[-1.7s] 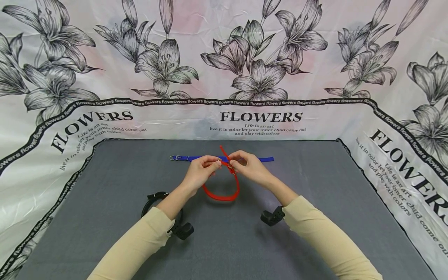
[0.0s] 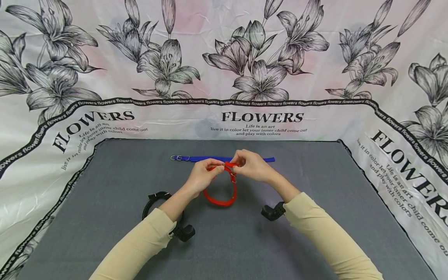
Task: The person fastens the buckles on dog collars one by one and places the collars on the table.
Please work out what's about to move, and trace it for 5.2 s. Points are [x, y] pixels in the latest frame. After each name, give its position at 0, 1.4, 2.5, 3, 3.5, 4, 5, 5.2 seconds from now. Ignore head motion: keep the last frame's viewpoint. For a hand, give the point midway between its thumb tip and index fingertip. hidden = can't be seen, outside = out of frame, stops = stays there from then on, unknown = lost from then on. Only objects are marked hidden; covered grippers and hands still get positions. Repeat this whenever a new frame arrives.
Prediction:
red dog collar: [222, 204] [223, 205] [225, 204] [223, 197] [223, 203] [223, 214] [225, 228] [226, 229]
left hand: [228, 165] [227, 165] [226, 163] [220, 158] [219, 167] [217, 179] [216, 196] [217, 196]
right hand: [235, 167] [234, 164] [233, 164] [234, 170] [234, 174] [233, 185] [235, 197] [235, 196]

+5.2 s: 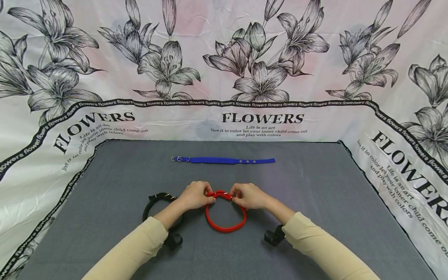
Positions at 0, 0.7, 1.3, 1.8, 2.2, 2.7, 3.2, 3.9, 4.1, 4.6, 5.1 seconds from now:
left hand: [217, 197] [210, 177] [202, 165] [198, 162] [198, 160] [199, 163] [198, 165] [196, 162] [194, 161] [191, 163] [188, 161]
right hand: [235, 197] [244, 177] [252, 164] [257, 162] [259, 161] [260, 164] [261, 166] [261, 162] [262, 162] stops

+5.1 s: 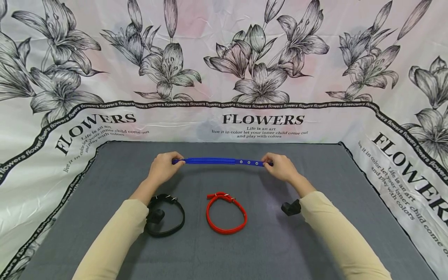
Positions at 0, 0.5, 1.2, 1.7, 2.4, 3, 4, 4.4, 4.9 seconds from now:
blue dog collar: [223, 161] [223, 167] [225, 169] [225, 180] [225, 191] [225, 201] [227, 213] stops
left hand: [189, 161] [195, 157] [200, 146] [204, 142] [204, 143] [212, 154] [223, 165] [225, 167] [229, 171]
right hand: [265, 163] [260, 159] [256, 147] [253, 142] [249, 149] [242, 159] [232, 171] stops

